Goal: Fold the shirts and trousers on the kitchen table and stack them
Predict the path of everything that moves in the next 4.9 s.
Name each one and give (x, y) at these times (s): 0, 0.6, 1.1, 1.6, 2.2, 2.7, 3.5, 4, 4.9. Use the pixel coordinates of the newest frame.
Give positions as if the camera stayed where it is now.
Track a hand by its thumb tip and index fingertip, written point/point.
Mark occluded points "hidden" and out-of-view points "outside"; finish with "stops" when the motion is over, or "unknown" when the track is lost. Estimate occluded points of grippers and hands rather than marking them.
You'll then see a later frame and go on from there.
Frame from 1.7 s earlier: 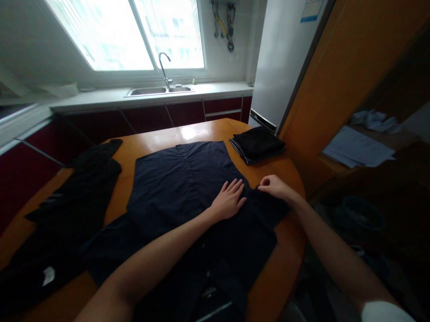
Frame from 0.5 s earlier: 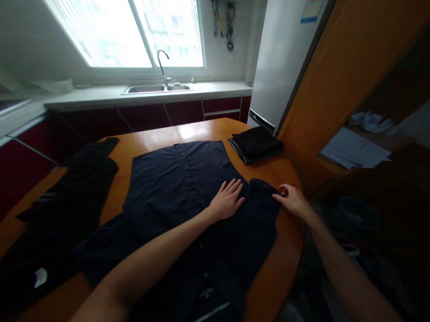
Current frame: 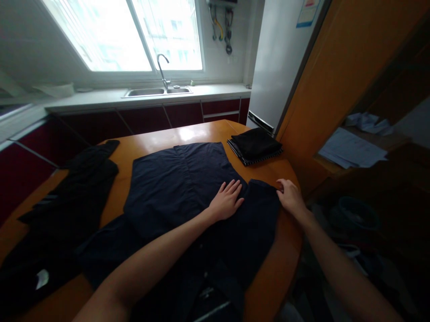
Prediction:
left hand: (244, 199)/(244, 185) (241, 197)/(244, 186) (241, 198)/(244, 186) (242, 198)/(244, 186) (80, 242)/(81, 243) (74, 272)/(84, 258) (91, 317)/(76, 301) (99, 319)/(103, 295) outside/(188, 311)
right hand: (280, 189)/(276, 181) (254, 211)/(254, 193) (262, 221)/(257, 200) (276, 217)/(276, 199) (229, 220)/(222, 207) (212, 220)/(209, 210) (212, 231)/(205, 222) (214, 235)/(207, 226) (252, 285)/(240, 287)

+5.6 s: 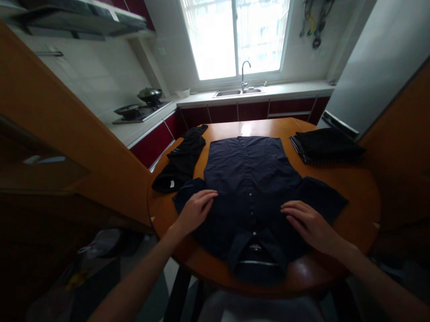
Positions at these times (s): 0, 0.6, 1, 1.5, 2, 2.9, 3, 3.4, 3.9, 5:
left hand: (212, 201)/(219, 197) (185, 190)/(183, 193) (179, 197)/(175, 193) (204, 180)/(205, 182) (206, 183)/(207, 180) (216, 192)/(217, 180) (218, 197)/(216, 184) (231, 187)/(229, 175) (246, 177)/(245, 167) (239, 144)/(237, 139)
right hand: (289, 219)/(280, 215) (272, 194)/(268, 187) (272, 196)/(267, 187) (272, 196)/(267, 187) (272, 196)/(267, 187) (272, 197)/(267, 188) (272, 197)/(267, 187) (267, 192)/(263, 184) (254, 179)/(253, 168) (246, 149)/(247, 143)

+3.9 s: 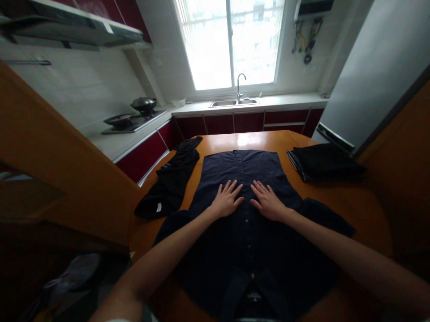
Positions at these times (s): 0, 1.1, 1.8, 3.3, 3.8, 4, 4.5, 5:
left hand: (243, 199)/(242, 186) (235, 159)/(233, 153) (236, 158)/(234, 152) (230, 167)/(232, 158) (216, 220)/(221, 202) (217, 220)/(221, 204) (232, 233)/(236, 212) (234, 254)/(245, 234)
right hand: (252, 201)/(251, 187) (243, 165)/(243, 157) (242, 170)/(239, 162) (250, 166)/(249, 159) (232, 193)/(225, 183) (224, 219)/(219, 204) (250, 232)/(251, 209) (261, 234)/(261, 215)

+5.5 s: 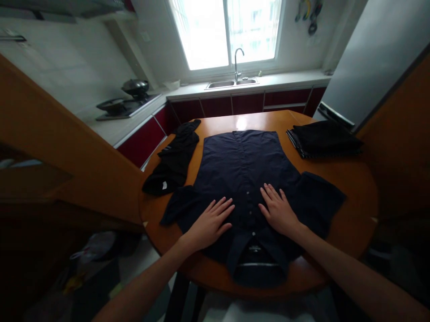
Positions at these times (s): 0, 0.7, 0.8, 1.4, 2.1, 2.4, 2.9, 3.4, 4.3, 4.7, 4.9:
left hand: (231, 224)/(237, 207) (168, 213)/(163, 213) (169, 214)/(164, 213) (165, 207)/(166, 204) (173, 200)/(171, 200) (193, 179)/(198, 177) (195, 190)/(197, 183) (199, 199)/(206, 191) (206, 204)/(207, 188) (211, 232)/(214, 208) (209, 235)/(214, 210)
right hand: (261, 204)/(260, 189) (259, 205)/(258, 190) (250, 201)/(247, 189) (199, 213)/(192, 200) (202, 189)/(197, 190) (210, 181)/(210, 182) (216, 188)/(213, 172) (222, 195)/(216, 181) (219, 191)/(213, 181) (216, 200)/(212, 186) (205, 197)/(198, 183)

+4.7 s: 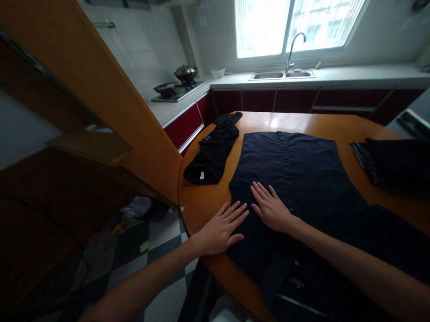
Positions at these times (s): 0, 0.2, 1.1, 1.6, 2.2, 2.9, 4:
left hand: (244, 238)/(251, 213) (243, 240)/(251, 215) (245, 196)/(246, 181) (251, 195)/(252, 179) (261, 207)/(265, 189) (363, 212)/(360, 210) (327, 217)/(344, 201)
right hand: (253, 204)/(250, 187) (243, 198)/(238, 181) (250, 200)/(246, 181) (283, 193)/(279, 177) outside (425, 238)/(429, 244) (364, 200)/(355, 195)

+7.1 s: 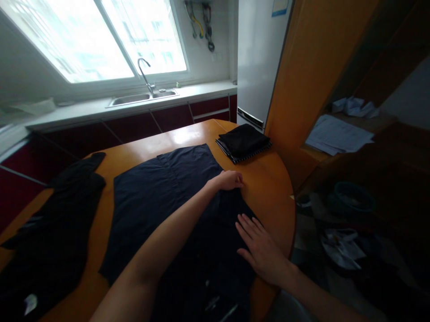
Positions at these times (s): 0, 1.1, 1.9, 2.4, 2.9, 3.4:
left hand: (242, 186)/(242, 183) (247, 212)/(253, 193) (220, 226)/(229, 209) (135, 220)/(143, 205) (158, 237)/(152, 221) (163, 238)/(155, 221)
right hand: (240, 249)/(234, 225) (274, 237)/(272, 217) (235, 202)/(230, 186) (221, 190)/(221, 176) (217, 197)/(219, 183) (217, 197)/(218, 183)

